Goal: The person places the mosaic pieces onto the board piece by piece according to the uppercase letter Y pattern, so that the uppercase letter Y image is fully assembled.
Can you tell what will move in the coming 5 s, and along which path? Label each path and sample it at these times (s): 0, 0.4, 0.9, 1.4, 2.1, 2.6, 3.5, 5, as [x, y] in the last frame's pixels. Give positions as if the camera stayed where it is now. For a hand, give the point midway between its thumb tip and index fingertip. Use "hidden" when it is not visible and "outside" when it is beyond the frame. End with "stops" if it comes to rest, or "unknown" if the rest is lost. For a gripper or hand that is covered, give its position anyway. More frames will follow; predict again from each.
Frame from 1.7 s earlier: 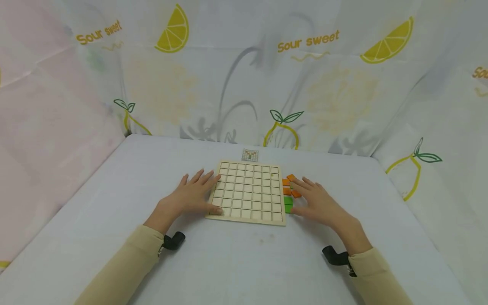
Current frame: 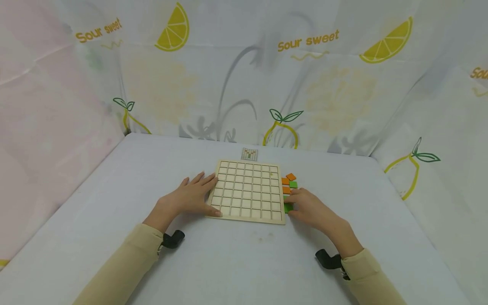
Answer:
green square mosaic tile: [288, 208] [288, 208] [289, 208] [288, 208] [280, 203] [272, 203] [258, 201] [247, 202]
right hand: [283, 210] [284, 212] [285, 212] [285, 211] [276, 207] [268, 205] [254, 204] [242, 205]

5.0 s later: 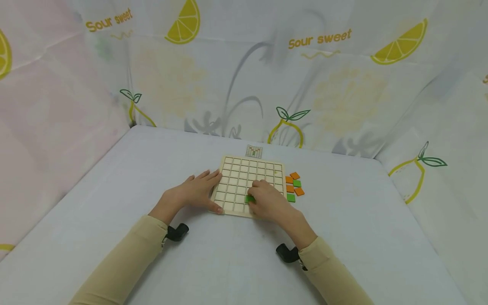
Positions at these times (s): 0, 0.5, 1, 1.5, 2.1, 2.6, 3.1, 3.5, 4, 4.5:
right hand: [246, 201] [246, 201] [254, 196] [265, 192] [282, 194] [290, 200] [289, 201] [287, 201] [290, 200] [287, 194]

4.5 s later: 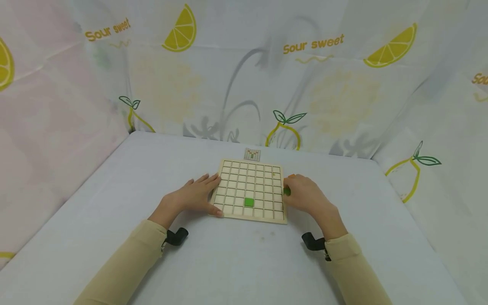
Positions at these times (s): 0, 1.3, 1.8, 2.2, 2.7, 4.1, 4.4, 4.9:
green square mosaic tile: [287, 191] [275, 186] [267, 185] [265, 185] [255, 188] [250, 193] stops
right hand: [286, 196] [270, 189] [262, 188] [258, 188] [249, 193] [245, 195] stops

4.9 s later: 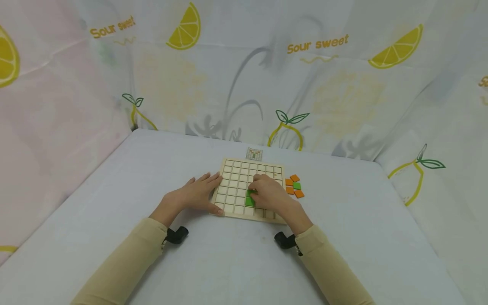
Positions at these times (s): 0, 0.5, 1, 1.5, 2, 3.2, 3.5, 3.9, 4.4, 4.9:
right hand: [245, 194] [246, 193] [253, 194] [262, 195] [275, 193] [293, 187] [292, 186] [292, 186] [294, 188] [291, 185]

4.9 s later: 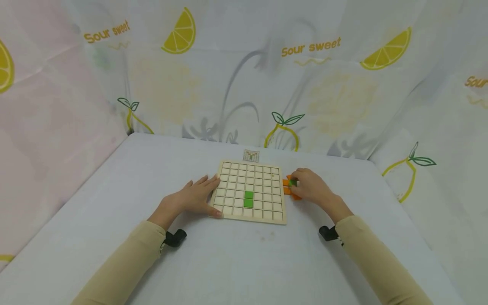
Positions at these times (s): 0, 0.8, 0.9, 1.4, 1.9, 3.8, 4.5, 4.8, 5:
green square mosaic tile: [293, 182] [279, 183] [278, 182] [271, 183] [264, 183] [250, 187] stops
right hand: [289, 185] [276, 184] [274, 184] [266, 184] [259, 185] [245, 187] [247, 187] [251, 188] [254, 187]

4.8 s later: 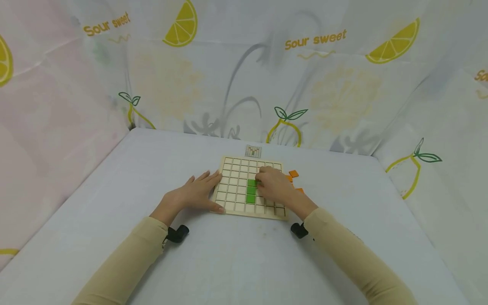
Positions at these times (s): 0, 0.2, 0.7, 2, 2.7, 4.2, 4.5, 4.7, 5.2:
right hand: [253, 183] [256, 183] [260, 183] [282, 179] [283, 179] [285, 181] [284, 180] [282, 179] [277, 178]

